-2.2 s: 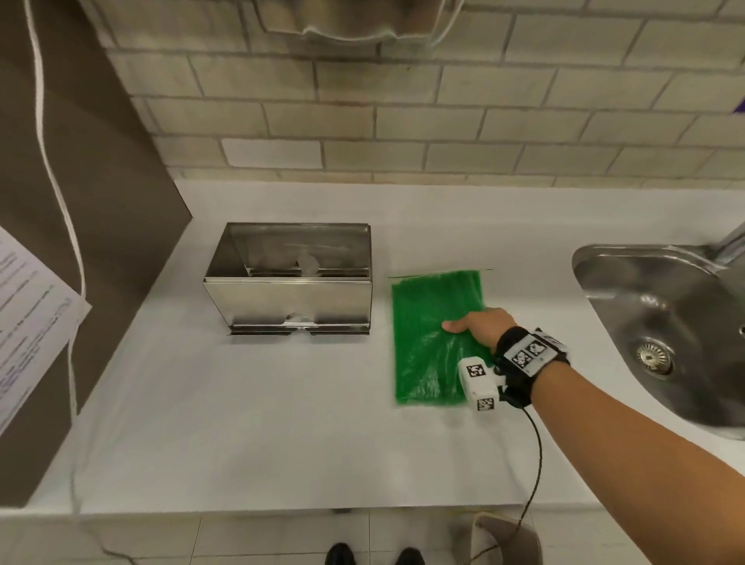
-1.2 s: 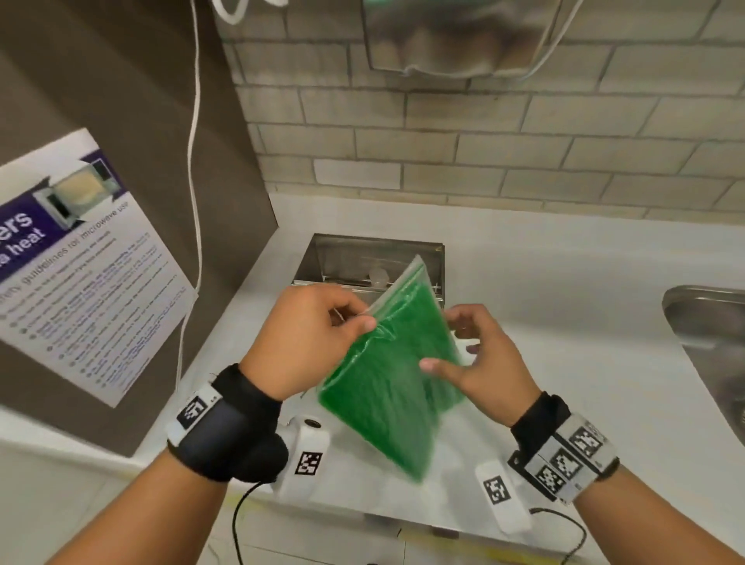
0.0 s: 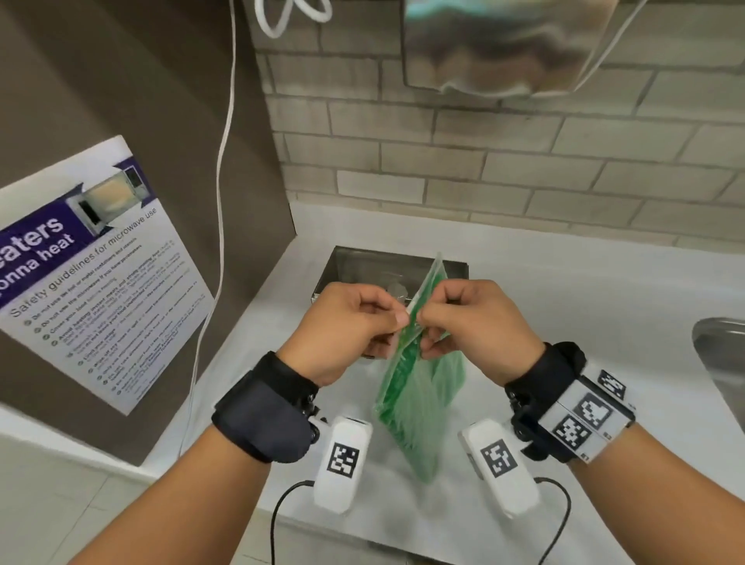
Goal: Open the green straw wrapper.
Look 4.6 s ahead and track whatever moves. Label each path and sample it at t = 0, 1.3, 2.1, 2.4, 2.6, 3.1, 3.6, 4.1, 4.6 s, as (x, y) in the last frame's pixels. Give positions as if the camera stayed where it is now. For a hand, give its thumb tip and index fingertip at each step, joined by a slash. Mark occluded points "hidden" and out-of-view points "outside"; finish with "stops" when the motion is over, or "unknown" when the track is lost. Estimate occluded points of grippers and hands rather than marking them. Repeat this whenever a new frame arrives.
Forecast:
clear plastic zip bag: (420, 373) (389, 330) (369, 320) (383, 314) (389, 310) (383, 317) (381, 322) (390, 306) (398, 319)
bunch of green straws: (420, 390) (385, 337) (373, 312) (391, 306) (395, 302) (391, 303) (386, 307) (394, 286) (405, 292)
left hand: (402, 320)/(404, 321) (368, 301)/(349, 244) (370, 292)/(362, 270) (393, 302)/(394, 257) (337, 227)/(342, 225) (338, 250)/(345, 245) (341, 251)/(351, 256) (329, 266)/(337, 245) (341, 292)/(345, 273)
right hand: (421, 317)/(432, 321) (422, 315)/(405, 274) (380, 309)/(382, 284) (370, 331)/(398, 267) (373, 324)/(407, 247) (372, 343)/(389, 268) (380, 344)/(388, 280) (385, 309)/(400, 265) (398, 315)/(404, 265)

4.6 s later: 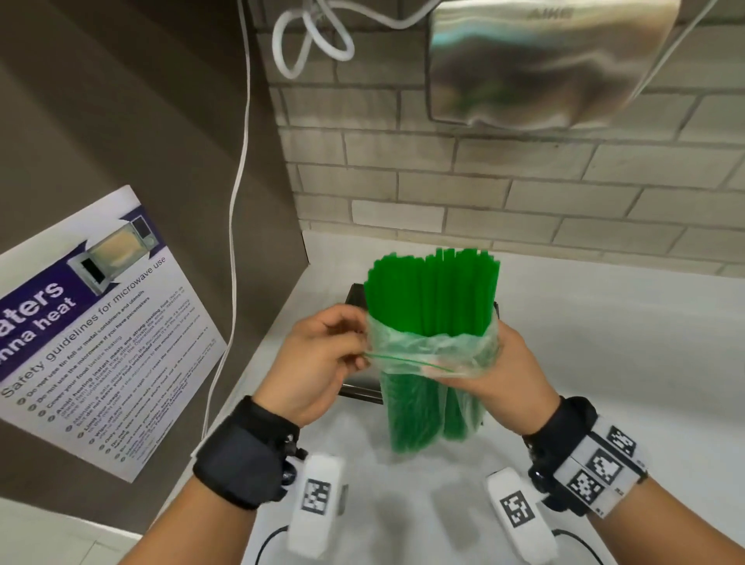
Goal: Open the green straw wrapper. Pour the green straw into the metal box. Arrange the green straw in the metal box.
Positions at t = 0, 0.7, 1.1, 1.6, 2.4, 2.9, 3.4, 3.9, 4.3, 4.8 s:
clear plastic zip bag: (431, 379) (445, 317) (533, 288) (437, 275) (495, 250) (532, 238) (509, 224) (606, 244) (547, 317) (547, 317)
bunch of green straws: (432, 338) (406, 294) (492, 281) (426, 294) (427, 304) (437, 319) (437, 319) (437, 319) (437, 319) (450, 320)
left hand: (366, 347)/(370, 327) (393, 321)/(396, 296) (413, 349)/(398, 315) (357, 371)/(362, 275) (361, 369)/(364, 279) (360, 369)/(367, 277) (362, 367)/(367, 277) (366, 368)/(364, 274) (397, 359)/(375, 284) (421, 325)/(404, 295)
right hand: (431, 374)/(434, 315) (483, 364)/(490, 298) (550, 302)/(587, 261) (462, 266)/(471, 251) (536, 196)/(517, 237) (542, 207)/(547, 226) (520, 165)/(541, 186) (666, 279)/(698, 260) (599, 343)/(634, 320) (476, 288)/(470, 281)

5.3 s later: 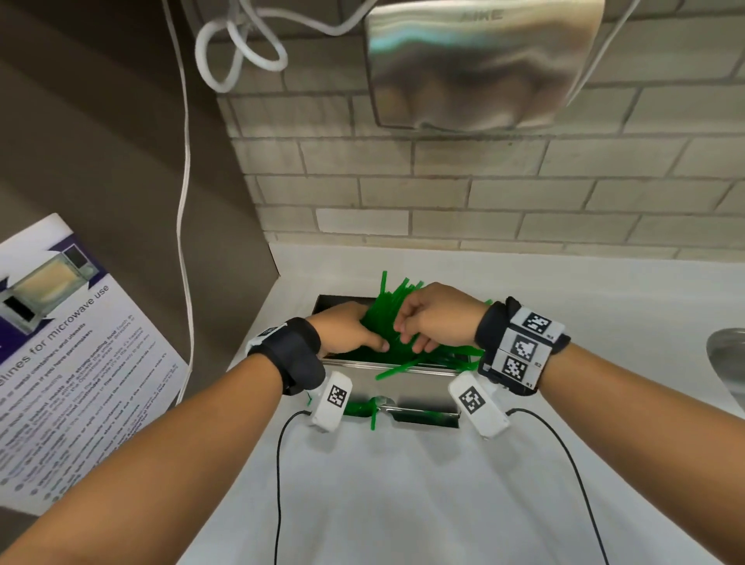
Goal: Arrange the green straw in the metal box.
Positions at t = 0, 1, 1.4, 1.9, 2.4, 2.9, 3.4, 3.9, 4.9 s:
bunch of green straws: (398, 324) (324, 282) (328, 240) (334, 273) (324, 194) (413, 160) (433, 212) (432, 210) (414, 228)
left hand: (388, 350)/(390, 333) (350, 262)/(345, 266) (357, 238)/(350, 224) (330, 221)/(350, 224) (288, 268)/(326, 270) (352, 381)/(371, 337) (312, 289)/(318, 284) (324, 255)/(336, 258) (403, 354)/(402, 312)
right hand: (399, 331)/(396, 332) (372, 286)/(363, 243) (333, 294)/(335, 249) (310, 289)/(331, 294) (279, 175)/(291, 203) (372, 177)/(382, 198) (397, 217)/(408, 240) (397, 216)/(407, 237) (378, 227)/(390, 248)

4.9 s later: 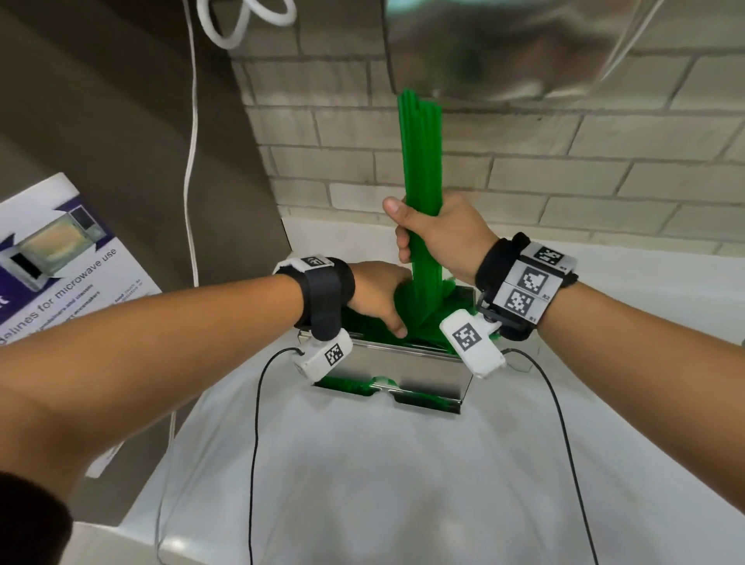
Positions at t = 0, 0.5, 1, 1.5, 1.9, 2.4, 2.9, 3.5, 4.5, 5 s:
bunch of green straws: (424, 204) (395, 204) (433, 146) (441, 136) (374, 221) (361, 264) (346, 328) (368, 323) stops
handful of green straws: hidden hidden (406, 309) (351, 277) (333, 239) (266, 211) (252, 217) (324, 231) (342, 293) (316, 180)
left hand: (407, 335)/(410, 293) (405, 342)/(405, 337) (391, 353)/(410, 344) (376, 286)/(372, 299) (357, 237)/(362, 248) (287, 202)/(287, 195) (271, 199)/(269, 202) (337, 207)/(354, 198) (299, 210)/(318, 206) (305, 251)/(326, 244)
right hand: (386, 201)/(398, 225) (362, 198)/(372, 220) (397, 155)/(405, 178) (409, 145)/(413, 168) (351, 233)/(358, 255) (344, 267)/(355, 274) (386, 340)/(370, 331) (321, 288)/(322, 278) (320, 313)/(328, 308) (278, 202)/(293, 200)

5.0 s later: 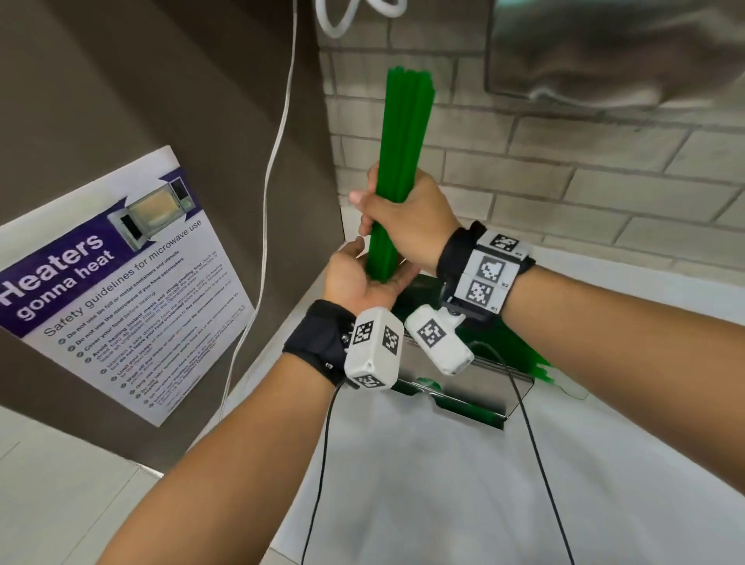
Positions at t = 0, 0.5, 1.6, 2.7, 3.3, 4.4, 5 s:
bunch of green straws: (489, 338) (489, 338) (472, 338) (487, 334) (474, 332) (504, 335) (494, 347)
handful of green straws: (397, 175) (414, 294) hidden hidden hidden hidden hidden
left hand: (370, 243)/(390, 239) (367, 223)/(379, 210) (411, 326)/(418, 337) (409, 329)/(408, 334) (418, 321)/(416, 325) (428, 333)/(422, 330) (429, 337)/(434, 338)
right hand: (357, 193)/(371, 192) (410, 328)/(416, 323) (443, 338)/(437, 327) (465, 324)/(465, 315) (467, 358)/(471, 322) (446, 326)/(469, 339) (476, 336)/(485, 331)

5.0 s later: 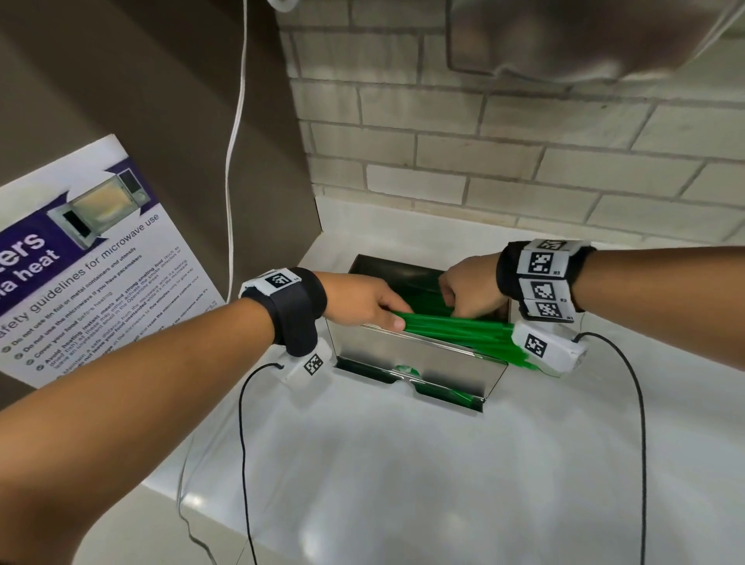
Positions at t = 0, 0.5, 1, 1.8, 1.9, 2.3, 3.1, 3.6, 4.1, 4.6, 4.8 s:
bunch of green straws: (456, 331) (456, 326) (451, 320) (406, 309) (405, 311) (427, 304) (441, 295) (415, 261) (383, 240) (362, 228) (363, 231)
left hand: (404, 324)/(410, 325) (414, 340)/(411, 340) (405, 328)/(403, 324) (315, 288)/(317, 294) (308, 286)/(310, 291) (342, 290)/(356, 287) (430, 329)/(444, 249) (431, 279)/(428, 274) (401, 254)/(405, 249) (374, 187)/(369, 215) (379, 195)/(376, 213)
right hand: (451, 321)/(461, 315) (456, 314)/(452, 308) (454, 328)/(435, 309) (457, 325)/(434, 322) (456, 326)/(431, 323) (472, 319)/(451, 314) (413, 290)/(422, 304) (410, 209)/(413, 246) (393, 292)/(405, 265) (372, 271)/(384, 265) (372, 274)/(383, 280)

